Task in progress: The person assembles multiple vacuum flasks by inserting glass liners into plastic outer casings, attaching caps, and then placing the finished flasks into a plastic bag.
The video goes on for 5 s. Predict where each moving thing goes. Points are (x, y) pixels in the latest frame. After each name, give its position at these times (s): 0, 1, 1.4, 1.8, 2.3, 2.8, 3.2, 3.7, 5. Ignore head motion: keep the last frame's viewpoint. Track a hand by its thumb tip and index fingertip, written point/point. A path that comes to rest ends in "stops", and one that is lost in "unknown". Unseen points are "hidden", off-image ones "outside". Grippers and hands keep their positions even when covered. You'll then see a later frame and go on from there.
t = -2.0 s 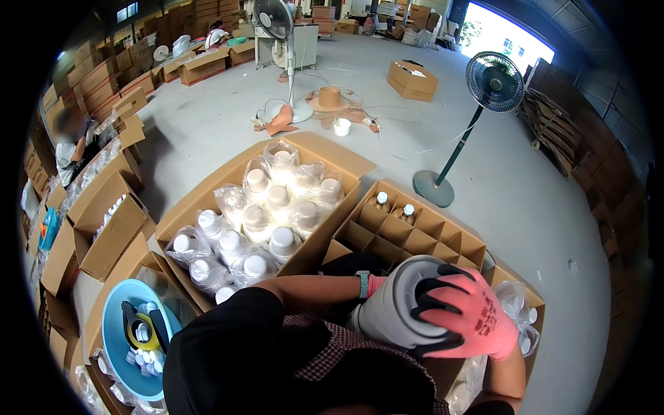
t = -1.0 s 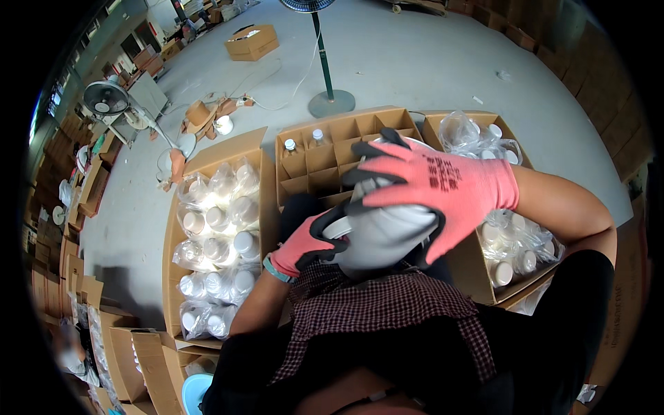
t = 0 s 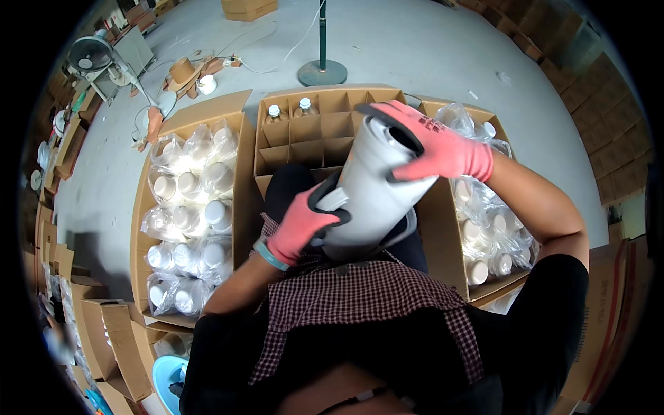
white vacuum flask: (373, 192) (386, 200) (388, 198) (382, 194) (347, 174) (339, 158) (339, 158) (330, 178) (494, 135)
round grey base cap: (399, 140) (419, 171) (420, 172) (417, 157) (355, 117) (336, 118) (336, 118) (326, 127) hidden
clear plastic bag: hidden hidden hidden hidden (453, 118) (397, 104) (354, 105) (326, 140) (487, 138)
left hand: (346, 220)/(346, 176) (332, 244)/(331, 193) (333, 245)/(331, 194) (341, 243)/(331, 194) (317, 222)/(314, 196) (308, 121)/(317, 114) (287, 118)/(288, 105) (315, 210)/(307, 186) (379, 191)/(387, 172)
right hand: (393, 178)/(369, 111) (409, 166)/(403, 144) (424, 178)/(401, 161) (397, 152)/(421, 145) (451, 84)/(463, 83) (379, 90)/(373, 90) (384, 118)/(376, 115) (367, 205)/(358, 189) (513, 168)/(525, 154)

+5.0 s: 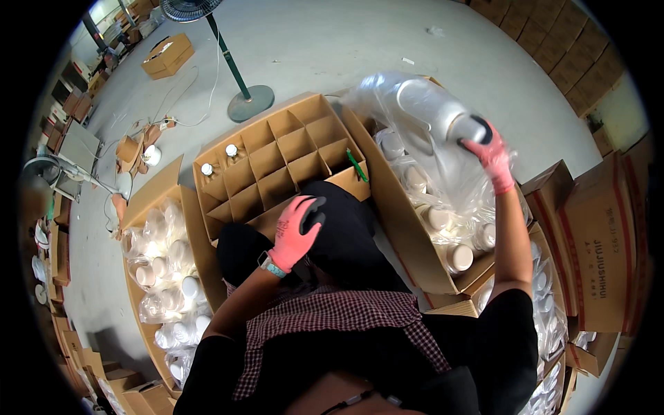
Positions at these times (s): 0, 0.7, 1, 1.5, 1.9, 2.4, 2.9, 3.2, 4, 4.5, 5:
white vacuum flask: (427, 112) (384, 103) (374, 112) stops
white vacuum flask: hidden hidden (416, 115) (395, 58) (290, 273) (262, 242) (267, 242) (276, 248) (276, 233) (267, 226) (267, 226)
round grey base cap: hidden hidden hidden hidden hidden hidden (332, 194) (345, 200) (251, 179) (225, 195) (189, 156)
clear plastic bag: (420, 119) (380, 110) stops
clear plastic bag: hidden hidden (415, 125) (402, 52) (292, 274) (269, 237) (527, 140) hidden hidden hidden (316, 192)
left hand: (320, 223)/(320, 201) (288, 221)/(286, 209) (292, 215)/(291, 207) (285, 209)/(287, 199) (170, 321)/(174, 256) (185, 307)/(191, 283) (184, 300)/(187, 284) (184, 303)/(194, 287) (234, 255)/(222, 232) (217, 269)/(194, 228) (183, 182)/(183, 169)
right hand: (464, 140)/(475, 117) (385, 85)/(391, 85) (424, 119)/(429, 116) (443, 34)/(436, 29) (383, 260)/(295, 167) (333, 207)/(347, 164) (507, 154)/(510, 131) (377, 214)/(381, 189) (250, 207)/(243, 173) (296, 135)/(290, 121) (211, 144)/(219, 109)

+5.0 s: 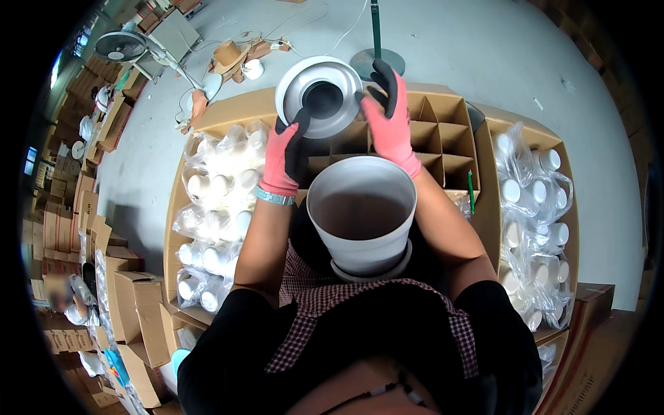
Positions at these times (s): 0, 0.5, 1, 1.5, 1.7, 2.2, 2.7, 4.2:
round grey base cap: (320, 98) (313, 127) (309, 128) (190, 151) (279, 193) (275, 191) (292, 125) (362, 159)
silver glass liner: (354, 112) (352, 113) (347, 98) (311, 101) (362, 125) (363, 165) (364, 165) hidden
left hand: (299, 123)/(303, 107) (308, 142)/(305, 132) (303, 140)/(323, 130) (196, 110)/(225, 88) (268, 135)/(287, 131) (271, 169)/(282, 154) (277, 131)/(261, 111) (339, 176)/(335, 173)
right hand: (356, 100)/(379, 66) (352, 118)/(359, 110) (336, 77)/(340, 64) (381, 181)/(388, 103) (387, 165)/(398, 108) (339, 160)/(353, 139) (372, 114)/(364, 84) (364, 310)/(333, 300)

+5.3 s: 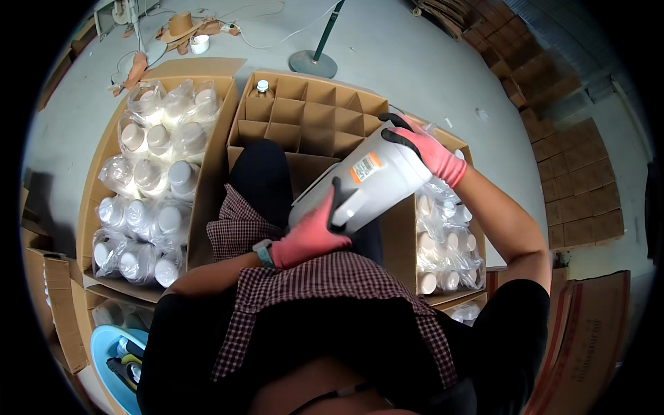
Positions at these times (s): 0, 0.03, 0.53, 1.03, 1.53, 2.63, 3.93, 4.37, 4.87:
white vacuum flask: (368, 182) (369, 182) (358, 195) (356, 209) (354, 198) (322, 158) (335, 149) stops
round grey base cap: (410, 148) (410, 148) (399, 158) (384, 190) (382, 173) (327, 107) (329, 118) stops
clear plastic bag: hidden hidden hidden hidden hidden (359, 209) (289, 100) (291, 100) (321, 164)
left hand: (345, 235)/(335, 183) (344, 236)/(336, 180) (322, 222)/(326, 182) (293, 220)/(308, 180) (288, 216)/(294, 176) (286, 211)/(283, 177) (257, 60)/(271, 70) (261, 79)/(257, 76) (297, 184)/(306, 166)
right hand: (390, 150)/(382, 120) (392, 145)/(384, 119) (390, 189)/(380, 120) (393, 194)/(383, 161) (396, 167)/(378, 160) (370, 173)/(372, 190) (352, 116)/(346, 113) (340, 106)/(338, 102) (383, 152)/(379, 142)

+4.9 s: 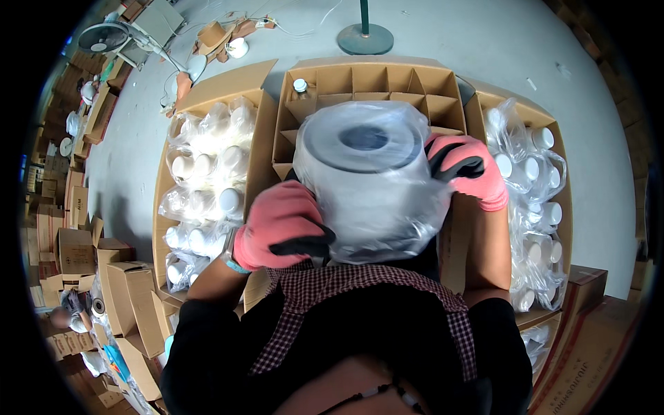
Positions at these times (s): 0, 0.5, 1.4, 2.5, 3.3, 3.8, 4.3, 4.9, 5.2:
white vacuum flask: (368, 192) (342, 188) (548, 178) (523, 128) stops
white vacuum flask: (542, 139) (542, 139) hidden (549, 143) (377, 252) (369, 221) (372, 203) (374, 209) (347, 205)
round grey base cap: (363, 138) (335, 132) hidden hidden hidden hidden hidden hidden hidden
round grey base cap: hidden hidden hidden hidden hidden (468, 195) (474, 183) (389, 138) (340, 133)
clear plastic bag: (371, 182) (343, 151) (544, 161) (522, 132) stops
clear plastic bag: hidden hidden hidden (543, 149) (451, 251) (574, 243) (442, 241) hidden hidden
left hand: (312, 244)/(319, 224) (321, 262)/(305, 236) (433, 267)/(447, 260) (366, 192)/(371, 177) (289, 264)/(294, 207) (260, 260)/(250, 219) (271, 242)/(268, 218) (362, 240)/(342, 177) (308, 143)/(315, 124)
right hand: (440, 174)/(434, 160) (394, 252)/(381, 237) (555, 223)/(546, 210) (552, 128)/(563, 125) (508, 206)/(508, 172) (543, 264)/(564, 256) (465, 202)/(482, 181) (352, 160)/(389, 140) (295, 161)/(320, 141)

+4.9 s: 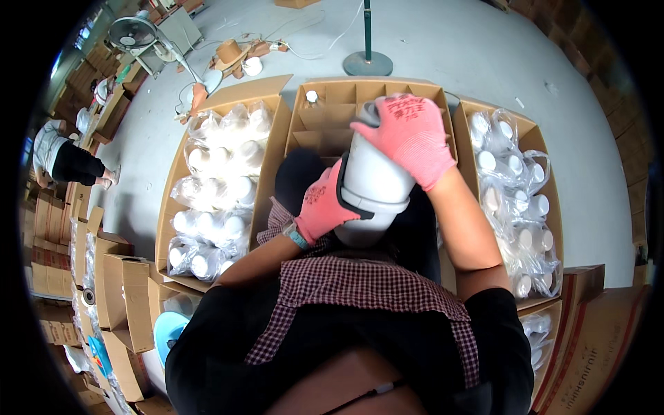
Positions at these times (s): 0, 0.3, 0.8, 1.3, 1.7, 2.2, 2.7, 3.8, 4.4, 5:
white vacuum flask: (373, 182) (351, 180) (352, 157) (352, 157) (355, 154) (350, 157) (341, 162) (367, 170) stops
round grey base cap: (384, 114) (347, 117) (350, 112) (350, 112) (352, 108) (346, 102) (331, 102) (364, 82) (311, 91) (284, 88)
left hand: (363, 213)/(347, 157) (320, 129)/(326, 116) (260, 110)/(252, 90) (235, 89)/(246, 72) (297, 90)/(328, 82) (312, 97)/(303, 69) (314, 110)/(329, 105) (374, 152)/(372, 82) (312, 114)/(300, 101) (275, 106)/(285, 96)
right hand: (357, 126)/(384, 115) (312, 133)/(332, 121) (413, 85)/(385, 82) (441, 87)/(406, 82) (397, 89)/(390, 75) (386, 119)/(392, 82) (347, 134)/(354, 93) (338, 88)/(323, 78) (332, 103)/(335, 83) (339, 67)/(332, 77)

